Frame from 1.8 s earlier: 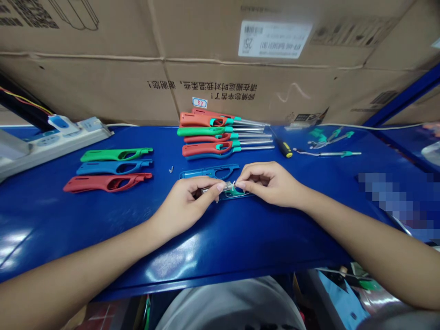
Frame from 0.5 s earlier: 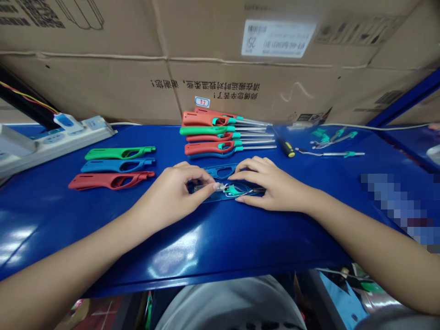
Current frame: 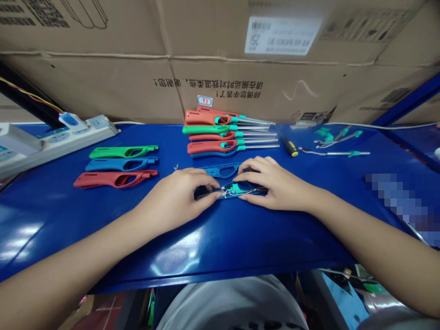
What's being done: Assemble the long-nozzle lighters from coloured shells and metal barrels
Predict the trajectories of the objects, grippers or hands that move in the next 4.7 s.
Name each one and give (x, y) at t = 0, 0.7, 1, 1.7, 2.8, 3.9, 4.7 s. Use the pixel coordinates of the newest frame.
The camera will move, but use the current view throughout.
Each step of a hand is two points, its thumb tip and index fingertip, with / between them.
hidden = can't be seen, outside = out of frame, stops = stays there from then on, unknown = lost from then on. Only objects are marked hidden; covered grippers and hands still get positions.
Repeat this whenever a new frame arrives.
left hand: (220, 194)/(222, 193) (218, 197)/(222, 196) (219, 197)/(222, 197) (218, 198)/(220, 196) (223, 198)/(231, 190) (224, 199)/(236, 196) (221, 201)/(237, 196)
right hand: (242, 198)/(234, 184) (242, 198)/(234, 184) (241, 198)/(233, 184) (241, 209)/(224, 194) (265, 190)/(268, 194) (250, 193)/(243, 194) (250, 192)/(246, 195)

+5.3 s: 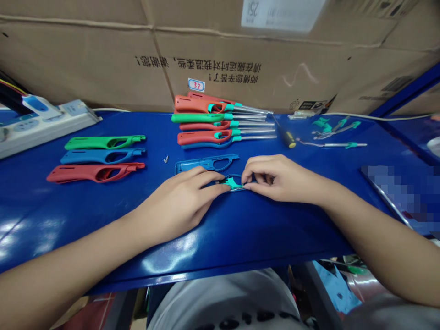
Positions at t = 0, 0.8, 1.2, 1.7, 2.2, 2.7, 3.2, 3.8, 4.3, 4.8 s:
right hand: (251, 186)/(245, 187) (242, 188)/(242, 192) (249, 188)/(246, 190) (247, 191)/(239, 189) (248, 192)/(239, 192) (246, 194)/(240, 195) (245, 195)/(239, 196) (244, 198)/(238, 198) (245, 199)/(239, 200) (255, 175)/(249, 174)

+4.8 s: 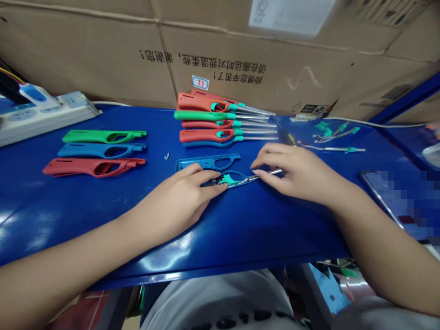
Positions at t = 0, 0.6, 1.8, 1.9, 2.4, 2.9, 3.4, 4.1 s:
blue half shell cover: (208, 162) (208, 162) (209, 156) (214, 152) (224, 172) (227, 174) (224, 175) (223, 176)
left hand: (212, 193)/(229, 188) (215, 187)/(220, 186) (190, 159)/(196, 156) (195, 157)/(201, 152) (215, 168)/(221, 166) (215, 164)/(217, 163) (215, 186)/(219, 170) (213, 185)/(216, 173)
right hand: (257, 175)/(250, 174) (252, 184)/(258, 185) (251, 169)/(247, 156) (249, 167)/(244, 139) (244, 180)/(237, 167) (241, 186)/(235, 168) (235, 188)/(230, 170) (233, 188)/(228, 171)

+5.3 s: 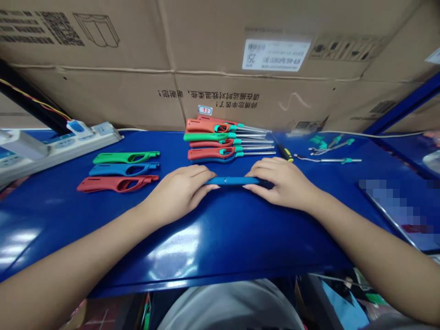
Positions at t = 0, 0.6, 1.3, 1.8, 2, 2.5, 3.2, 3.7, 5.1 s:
blue lighter body with metal barrel: (230, 182) (226, 186) (227, 189) (230, 191) (231, 190) (226, 183) (226, 183) (225, 187) (229, 194)
blue half shell cover: (229, 180) (224, 184) (225, 187) (228, 190) (230, 189) (224, 182) (224, 182) (223, 185) (227, 192)
left hand: (218, 188)/(217, 182) (221, 197)/(218, 187) (225, 198)/(222, 190) (226, 201)/(224, 197) (225, 199)/(224, 194) (215, 190)/(216, 184) (215, 189)/(217, 182) (217, 193)/(219, 187) (222, 201)/(224, 191)
right hand: (245, 188)/(244, 182) (251, 182)/(245, 183) (247, 190)/(237, 187) (239, 198)/(235, 191) (242, 194)/(241, 191) (248, 186)/(244, 167) (250, 183)/(250, 179) (246, 189)/(244, 184) (245, 194)/(248, 192)

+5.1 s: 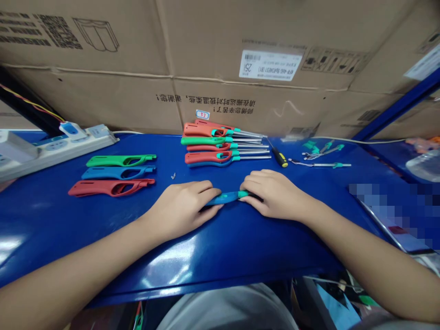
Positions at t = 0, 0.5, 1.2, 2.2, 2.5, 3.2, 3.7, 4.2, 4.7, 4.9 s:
blue lighter body with metal barrel: (225, 198) (229, 196) (232, 196) (227, 203) (227, 203) (242, 205) (245, 203) stops
blue half shell cover: (224, 196) (227, 194) (230, 195) (226, 203) (226, 203) (240, 203) (243, 202) stops
black and yellow screwdriver: (278, 157) (278, 157) (300, 139) (178, 171) (180, 171) (244, 142) (253, 164) (255, 165) (253, 168) (249, 171)
small silver screw: (174, 175) (174, 175) (174, 175) (174, 175) (174, 175) (211, 158) (222, 192) (223, 193) (224, 197) (228, 204)
left hand: (219, 206)/(221, 195) (219, 204)/(222, 190) (216, 207)/(223, 191) (217, 216)/(223, 204) (217, 216)/(223, 205) (228, 221)/(234, 204) (225, 200)/(225, 193) (222, 197)/(224, 198) (224, 201)/(226, 202) (229, 207)/(231, 207)
right hand: (241, 198)/(245, 196) (258, 171)/(261, 170) (292, 143)/(288, 139) (206, 164)/(206, 164) (206, 165)/(206, 164) (285, 116)/(269, 137) (274, 138)/(267, 154) (274, 134)/(268, 154) (274, 137)/(263, 153) (268, 148)/(255, 146)

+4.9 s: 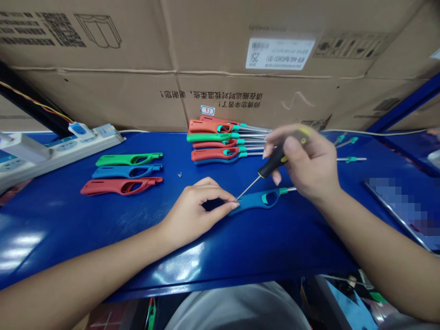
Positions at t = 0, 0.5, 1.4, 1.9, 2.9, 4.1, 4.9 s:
blue lighter body with metal barrel: (257, 200) (253, 200) (249, 203) (247, 204) (255, 202) (262, 200) (260, 200)
blue half shell cover: (255, 199) (252, 200) (247, 202) (245, 203) (253, 201) (260, 198) (259, 199)
black and yellow screwdriver: (268, 167) (272, 167) (260, 167) (258, 169) (266, 155) (273, 156) (271, 159)
small silver screw: (236, 201) (239, 209) (233, 207) (233, 206) (242, 203) stops
left hand: (238, 204)/(240, 205) (241, 214)/(243, 214) (238, 218)/(244, 199) (240, 218)/(244, 200) (246, 211)/(251, 201) (248, 214)/(252, 196) (247, 212)/(252, 196)
right hand: (283, 141)/(267, 140) (259, 183)/(275, 121) (247, 185)/(265, 130) (245, 186)/(262, 135) (253, 170)/(267, 120) (261, 166)/(276, 121) (258, 171)/(272, 129)

